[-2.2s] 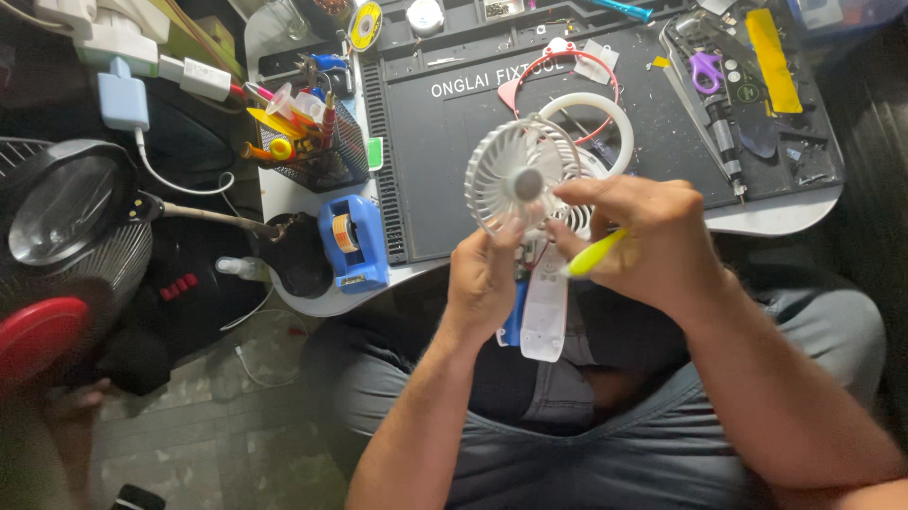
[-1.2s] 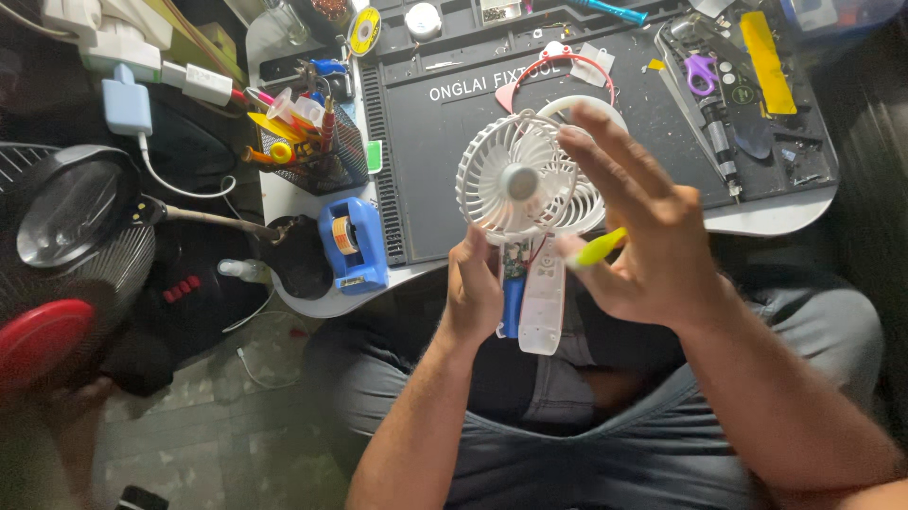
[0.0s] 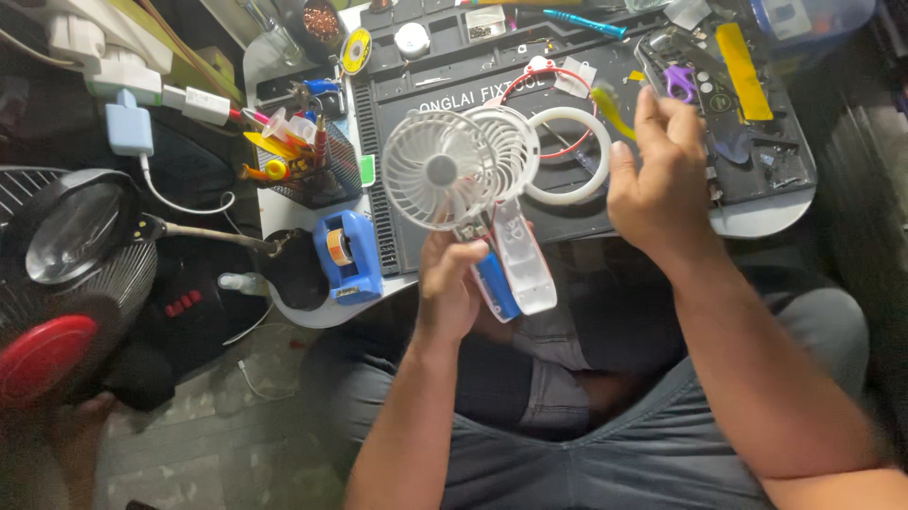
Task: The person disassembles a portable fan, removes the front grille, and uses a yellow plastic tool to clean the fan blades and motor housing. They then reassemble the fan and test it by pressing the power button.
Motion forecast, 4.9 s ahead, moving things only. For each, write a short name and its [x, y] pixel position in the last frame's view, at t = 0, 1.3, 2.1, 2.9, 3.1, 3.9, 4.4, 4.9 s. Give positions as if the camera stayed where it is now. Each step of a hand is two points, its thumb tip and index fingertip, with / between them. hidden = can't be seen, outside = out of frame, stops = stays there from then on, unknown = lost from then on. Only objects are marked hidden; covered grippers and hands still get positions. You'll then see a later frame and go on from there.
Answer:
white portable fan body with blue battery: [453, 198] [457, 145] stops
fan front grille with handle cover: [504, 191] [522, 131] [536, 121] [525, 124] stops
yellow plastic brush tool: [616, 116] [613, 134] stops
left hand: [484, 251]/[482, 180] [508, 197]/[449, 118] [514, 192]/[443, 120] [513, 233]/[450, 130] [510, 229]/[448, 133] [490, 241]/[450, 122] [474, 252]/[449, 129] [473, 251]/[449, 133]
right hand: [620, 149]/[643, 86] [535, 215]/[528, 206] [539, 219]/[538, 179] [508, 222]/[500, 175] [507, 243]/[496, 180] [490, 256]/[491, 192] stops

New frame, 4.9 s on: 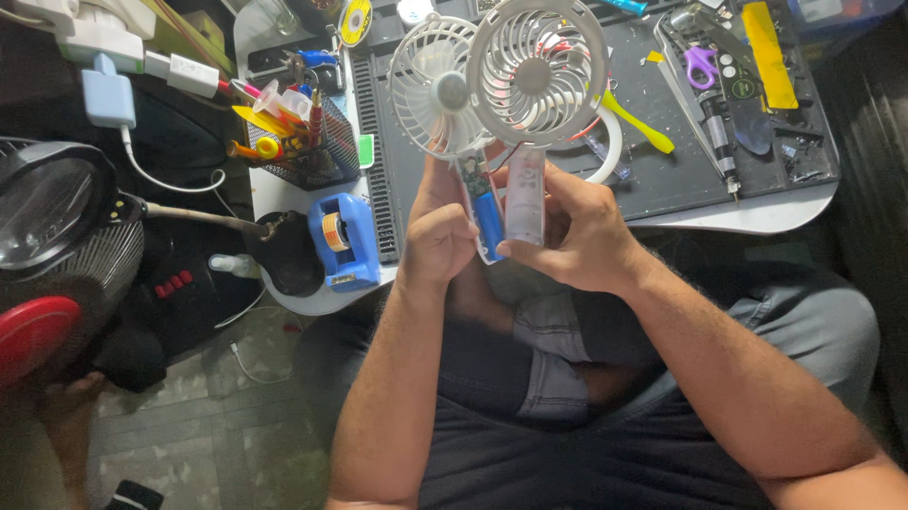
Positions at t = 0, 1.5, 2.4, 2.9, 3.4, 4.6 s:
left hand: [475, 240]/[453, 112] [484, 219]/[462, 110] [481, 227]/[468, 108] [482, 229]/[470, 100] [484, 231]/[471, 96] [468, 212]/[468, 103]
right hand: [493, 248]/[496, 177] [524, 238]/[503, 153] [518, 239]/[508, 145] stops

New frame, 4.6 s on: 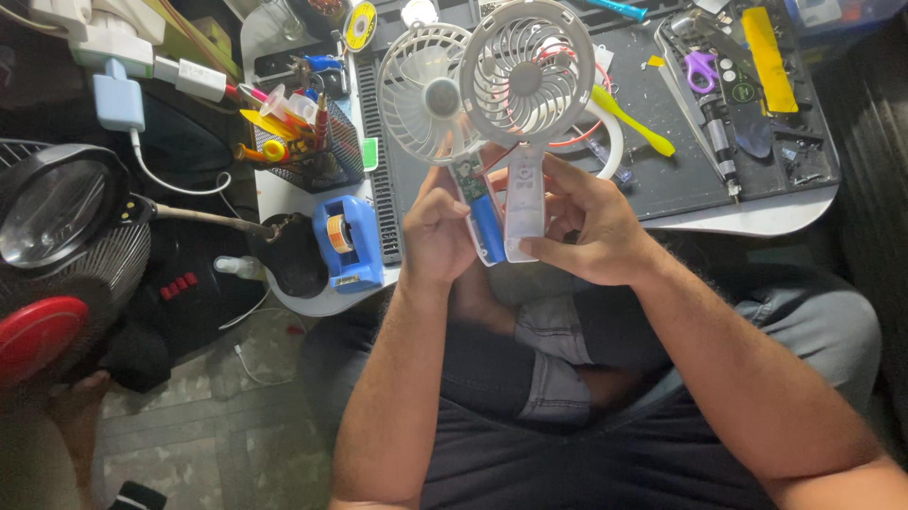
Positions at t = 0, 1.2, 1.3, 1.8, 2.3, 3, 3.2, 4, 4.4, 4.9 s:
left hand: [470, 215]/[470, 107] [466, 219]/[468, 110] [467, 220]/[469, 109] [467, 217]/[469, 110] [474, 215]/[470, 103] [474, 216]/[473, 107] [475, 214]/[471, 104] [469, 184]/[471, 107] [495, 198]/[472, 127] [490, 189]/[475, 131]

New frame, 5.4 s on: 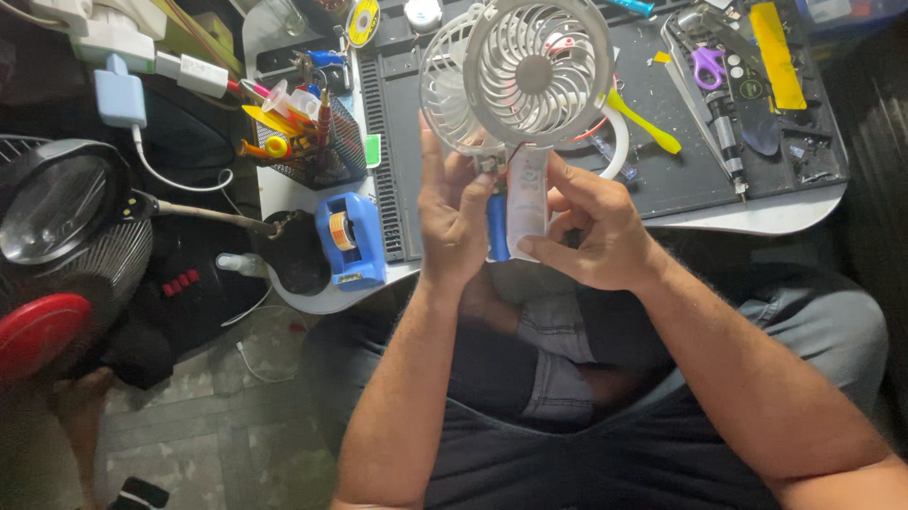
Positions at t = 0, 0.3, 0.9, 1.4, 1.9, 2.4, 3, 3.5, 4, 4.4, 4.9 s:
fan front grille with handle cover: [533, 108] [530, 113] [530, 121] [522, 128] [527, 129] [526, 130] [521, 136] [545, 114] [542, 107] [544, 101] [539, 110]
left hand: [485, 176]/[423, 115] [497, 179]/[421, 111] [491, 180]/[424, 112] [500, 178]/[415, 119] [492, 185]/[422, 124] [495, 188]/[419, 123] [474, 187]/[419, 123] [491, 178]/[404, 120] [513, 193]/[448, 120] [514, 197]/[478, 129] [524, 203]/[492, 136]
right hand: [522, 242]/[535, 139] [527, 229]/[544, 148] [520, 231]/[530, 152] [519, 237]/[531, 161] [521, 237]/[532, 156] [520, 236]/[530, 159] [514, 234]/[524, 192] [524, 213]/[541, 160] [541, 205]/[557, 137] [545, 203]/[557, 127] [527, 217]/[538, 139]

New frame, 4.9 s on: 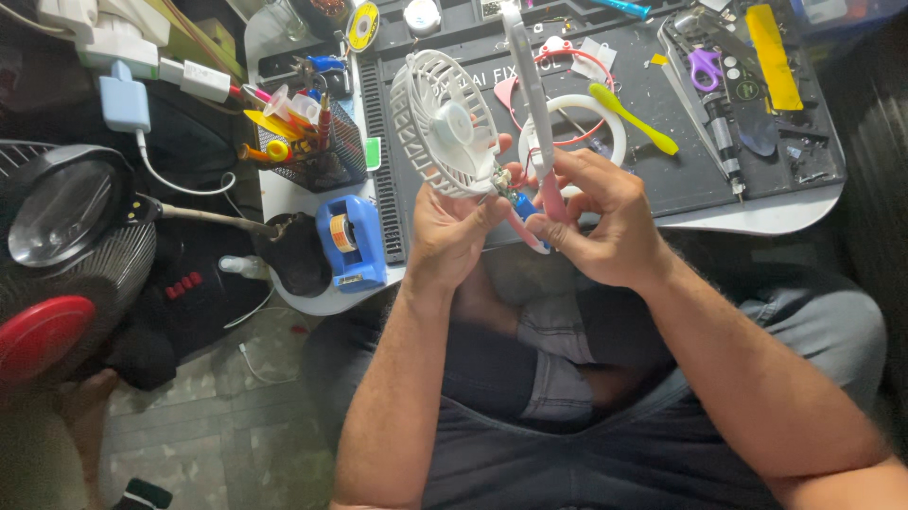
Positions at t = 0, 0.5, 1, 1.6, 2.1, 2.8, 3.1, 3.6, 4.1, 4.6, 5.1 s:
white portable fan body with blue battery: [468, 147] [462, 161] [468, 164] [472, 157] [478, 176] [474, 172] [461, 163] [466, 168] stops
fan front grille with handle cover: [535, 113] [503, 114] [503, 93] [508, 100] [512, 106] [506, 104] [498, 100] [507, 101] [520, 105] stops
yellow plastic brush tool: [633, 119] [633, 119] [633, 119] [633, 119] [633, 119] [633, 119] [634, 120] [570, 170] [566, 165] [553, 177] [543, 167]
left hand: [521, 205]/[489, 139] [533, 218]/[507, 152] [535, 222]/[509, 168] [530, 208]/[507, 147] [529, 229]/[507, 184] [522, 233]/[512, 190] [512, 218]/[477, 141] [517, 224]/[493, 152] [525, 230]/[501, 153] [526, 229]/[513, 179] [526, 230]/[509, 171]
right hand: [524, 219]/[534, 142] [541, 201]/[539, 158] [529, 200]/[535, 184] [544, 174]/[536, 172] [530, 207]/[533, 204] [570, 171]/[563, 156] [626, 129]/[636, 104] [594, 172]/[573, 158] [575, 161]/[534, 162] [549, 173]/[530, 178] [537, 165]/[515, 175]

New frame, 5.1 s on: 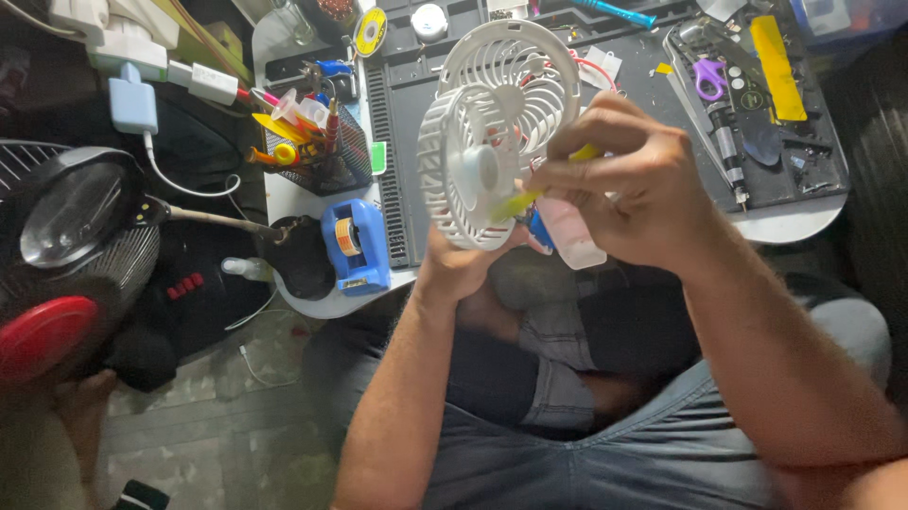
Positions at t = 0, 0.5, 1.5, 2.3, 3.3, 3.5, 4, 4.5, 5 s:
white portable fan body with blue battery: [478, 180] [474, 177] [475, 176] [473, 175] [474, 172] [474, 172] [466, 153] stops
yellow plastic brush tool: [553, 177] [540, 182] [553, 166] [546, 170] [562, 164] [561, 160] [624, 103] [579, 109] [579, 109]
left hand: [533, 238]/[517, 179] [519, 234]/[515, 193] [532, 234]/[516, 184] [532, 233]/[522, 181] [529, 229]/[511, 164] [526, 228]/[506, 159] [505, 211]/[502, 166] [497, 203]/[504, 141] [508, 208]/[494, 142]
right hand: [547, 174]/[525, 184] [531, 178]/[516, 183] [545, 175]/[533, 175] [555, 172]/[540, 169] [584, 156]/[566, 146] [587, 161]/[559, 153] [622, 102]/[623, 94] [543, 186]/[540, 179] [508, 193]/[511, 190]

